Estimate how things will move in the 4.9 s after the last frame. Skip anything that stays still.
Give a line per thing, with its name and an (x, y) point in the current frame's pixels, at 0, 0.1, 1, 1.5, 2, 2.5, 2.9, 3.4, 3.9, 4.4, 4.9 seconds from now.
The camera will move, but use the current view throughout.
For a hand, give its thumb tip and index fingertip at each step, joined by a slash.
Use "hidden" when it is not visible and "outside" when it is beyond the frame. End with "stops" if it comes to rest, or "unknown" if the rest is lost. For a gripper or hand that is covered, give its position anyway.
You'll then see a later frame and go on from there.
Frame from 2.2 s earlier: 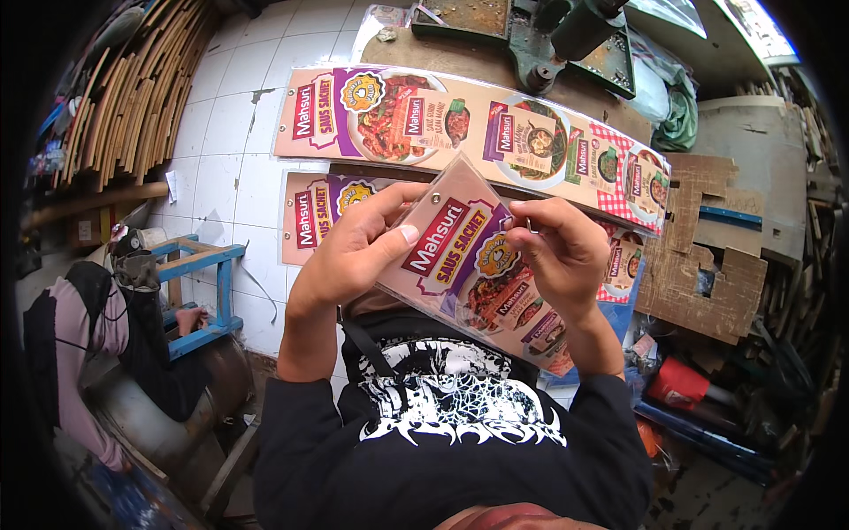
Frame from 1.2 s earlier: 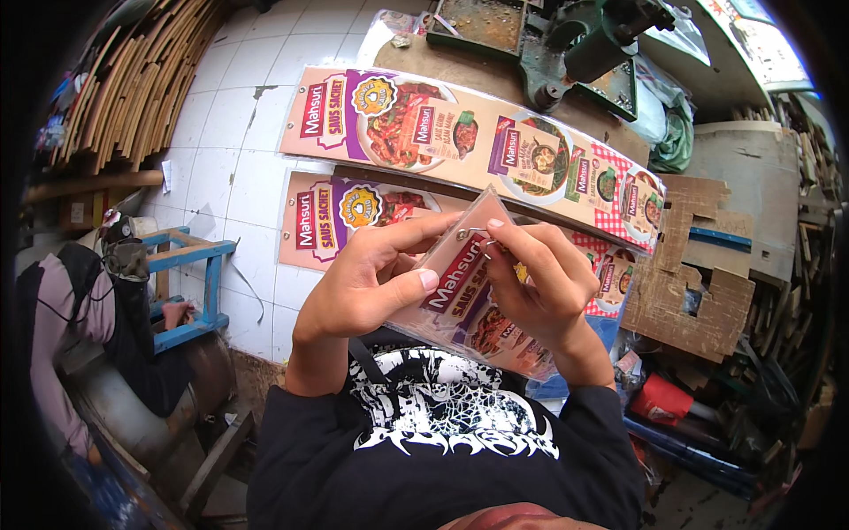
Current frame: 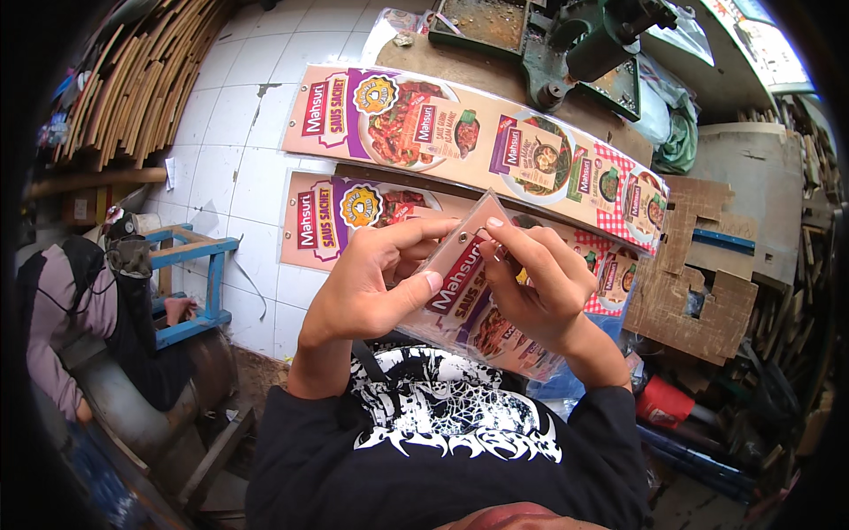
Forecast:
pink Mahsuri sauce display strip: (488, 318) (488, 316) (488, 305) (482, 303) (481, 299) (497, 294) (494, 292) (495, 294) stops
small metal hook tool: (484, 244) (483, 241) (488, 244) (490, 238) (483, 221) (525, 205) (450, 271) (457, 273) (457, 271) (455, 277) (448, 285)
left hand: (442, 282)/(462, 225) (441, 278)/(459, 227) (431, 261)/(440, 243) (376, 227)/(384, 231) (310, 206)/(306, 196) (427, 307)/(434, 253) (429, 289)/(427, 241) (435, 294)/(440, 241) (436, 294)/(442, 243) (435, 297)/(440, 246) (431, 300)/(434, 248)
right hand: (493, 254)/(496, 224) (491, 252)/(494, 223) (488, 249)/(489, 228) (488, 243)/(491, 222) (479, 232)/(481, 212) (512, 212)/(521, 189) (456, 270)/(463, 256) (463, 270)/(468, 254) (463, 269)/(468, 254) (471, 277)/(467, 256) (478, 298)/(465, 264)

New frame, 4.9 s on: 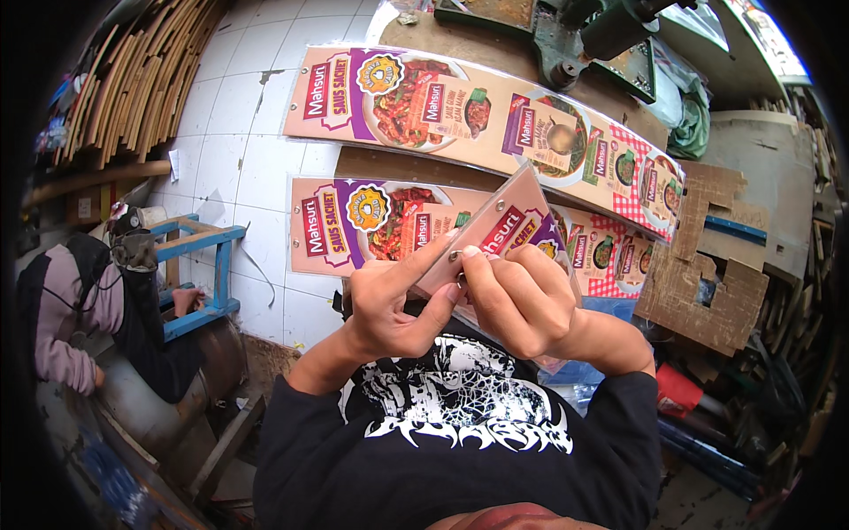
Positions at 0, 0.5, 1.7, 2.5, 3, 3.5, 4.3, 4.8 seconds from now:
pink Mahsuri sauce display strip: (515, 285) (508, 285) (509, 286) (504, 281) (495, 281) (497, 280) (498, 279) (498, 269)
small metal hook tool: (460, 273) (460, 260) (459, 268) (451, 254) (468, 241) (459, 239) (471, 239) (513, 255)
left hand: (442, 288)/(445, 233) (443, 276)/(450, 238) (442, 296)/(442, 226) (435, 271)/(439, 229) (433, 262)/(428, 251) (432, 256)/(429, 223) (434, 259)/(440, 220) (419, 244)/(425, 217)
right hand: (491, 285)/(478, 251) (478, 254)/(472, 240) (481, 266)/(471, 248) (463, 261)/(464, 239) (476, 246)/(476, 222) (469, 248)/(470, 224) (475, 246)/(479, 226) (505, 266)/(515, 243)

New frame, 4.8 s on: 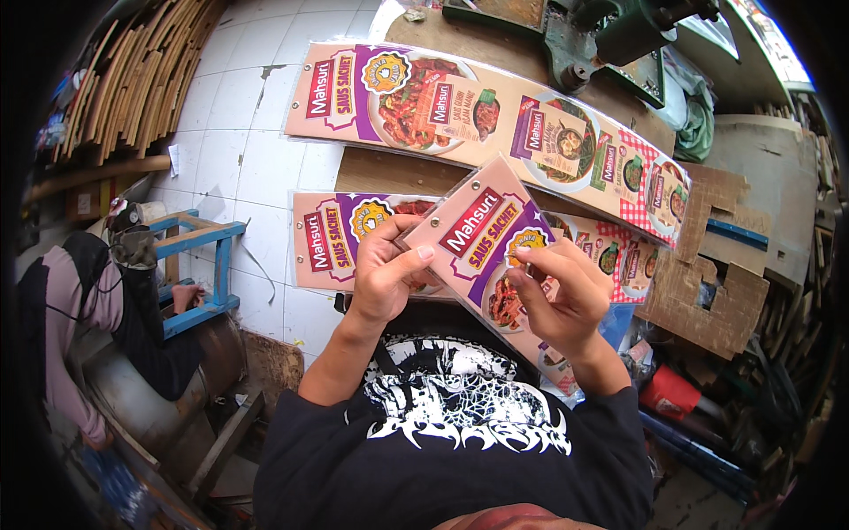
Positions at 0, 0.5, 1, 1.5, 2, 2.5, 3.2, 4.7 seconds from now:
pink Mahsuri sauce display strip: (504, 276) (503, 279) (502, 282) (497, 294) (501, 295) (502, 296) (502, 295) (535, 181)
small metal hook tool: (521, 264) (454, 237) (449, 244) (449, 246) (456, 244) (455, 245) (453, 244) (467, 330)
left hand: (425, 249)/(431, 220) (429, 257)/(436, 216) (435, 267)/(441, 219) (433, 269)/(443, 228) (433, 272)/(439, 254) (441, 276)/(448, 240) (438, 274)/(444, 227) (312, 187)/(319, 163)
right hand: (512, 274)/(524, 252) (469, 253)/(467, 225) (475, 266)/(464, 230) (481, 268)/(460, 236) (480, 260)/(463, 229) (485, 265)/(464, 232) (487, 263)/(463, 230) (474, 324)/(472, 314)

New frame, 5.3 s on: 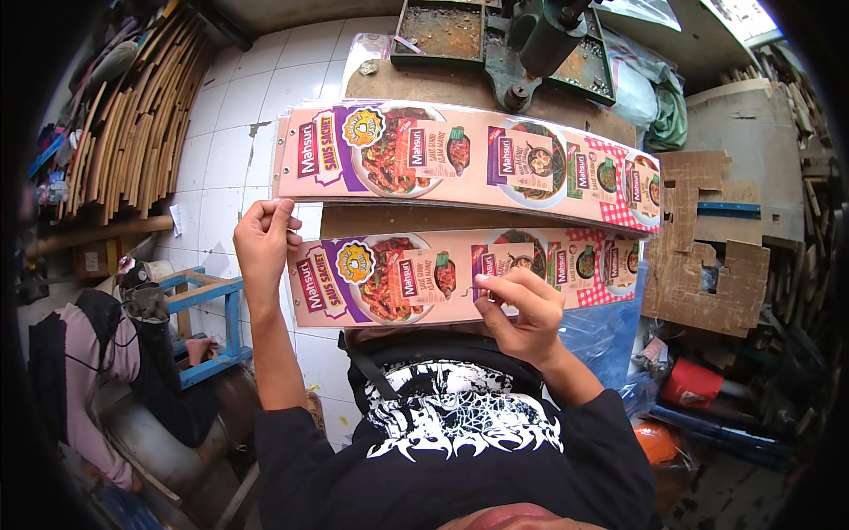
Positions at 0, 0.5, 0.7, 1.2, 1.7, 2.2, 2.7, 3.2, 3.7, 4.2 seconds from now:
pink Mahsuri sauce display strip: (464, 274) (464, 274) (464, 274) (455, 276) (456, 278) (460, 283) (460, 283) (460, 283) (462, 283) (467, 294)
small metal hook tool: (483, 293) hidden hidden hidden hidden (475, 253) (484, 249) (484, 250) (484, 251) (492, 256)
left hand: (283, 199)/(287, 210) (320, 207)/(310, 162) (315, 202)/(308, 160) (261, 268)/(268, 257) (304, 289)/(295, 266) (303, 264)/(285, 244) (434, 300)/(432, 244) (360, 258)/(354, 218) (295, 262)/(294, 243) (293, 280)/(301, 259)
right hand: (483, 298)/(481, 275) (624, 225)/(628, 211) (616, 220)/(618, 206) (635, 230)/(639, 218) (592, 228)/(595, 213) (475, 268)/(471, 256) (482, 262)/(479, 248) (483, 262)/(479, 248) (482, 262)/(478, 248) (490, 270)/(488, 252)

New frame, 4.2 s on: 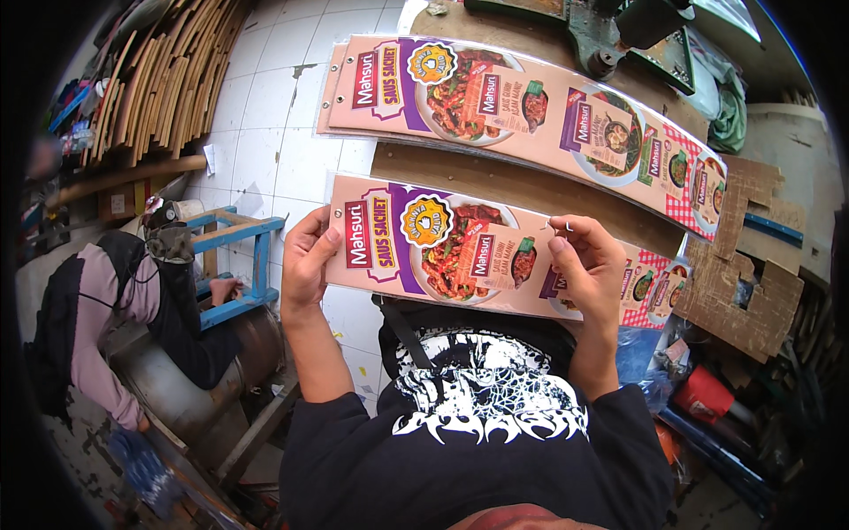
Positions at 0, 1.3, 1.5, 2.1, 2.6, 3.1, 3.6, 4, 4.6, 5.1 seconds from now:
pink Mahsuri sauce display strip: (524, 262) (533, 276) (531, 275) (529, 273) (530, 275) (531, 278) stops
small metal hook tool: (557, 227) (526, 212) (519, 210) (522, 208) (514, 210) stops
left hand: (333, 226)/(344, 204) (492, 215)/(507, 193) (491, 215)/(507, 192) (493, 215)/(507, 191) (489, 216)/(505, 187) (487, 216)/(502, 188) (490, 215)/(505, 199) stops
right hand: (553, 241)/(553, 221) (528, 220)/(530, 202) (523, 219)/(525, 199) (525, 216)/(528, 200) (521, 221)/(520, 199) stops

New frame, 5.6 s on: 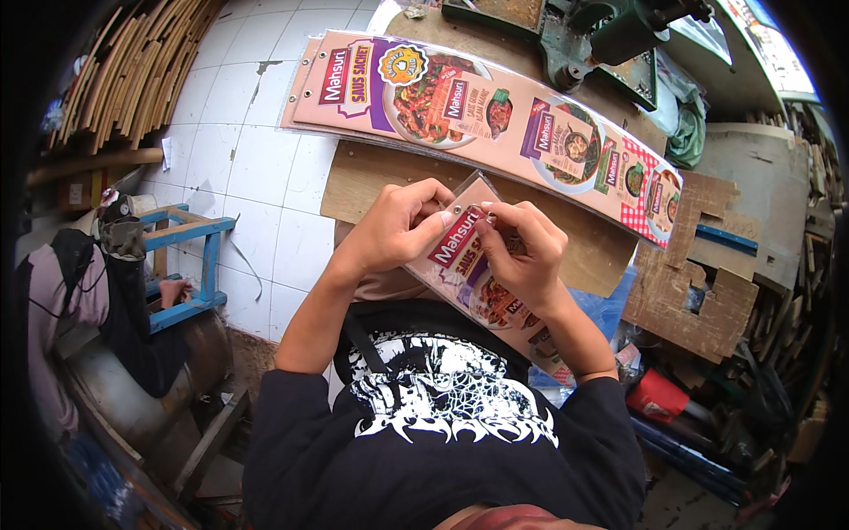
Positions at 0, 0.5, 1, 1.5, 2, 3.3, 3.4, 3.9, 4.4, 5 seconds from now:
pink Mahsuri sauce display strip: (490, 286) (491, 286) (491, 285) (491, 283) (503, 270) (508, 276) (511, 276) (513, 285) stops
small metal hook tool: (483, 216) (485, 216) (487, 214) (478, 225) (463, 224) (465, 248) (465, 250) (475, 247) (467, 252) (473, 262)
left hand: (447, 219)/(450, 214) (449, 216)/(455, 207) (441, 212)/(450, 193) (433, 247)/(436, 231) (444, 227)/(448, 207) (449, 250)/(455, 215) (450, 252)/(456, 217) (455, 257)/(463, 237) (449, 267)/(450, 266) (455, 277)/(460, 261)
right hand: (482, 223)/(486, 207) (488, 225)/(494, 208) (491, 222)/(493, 205) (484, 229)/(486, 213) (473, 233)/(469, 212) (480, 252)/(473, 230) (482, 250)/(472, 231) (478, 252)/(480, 235) (479, 264)/(477, 249) (483, 270)/(482, 257)

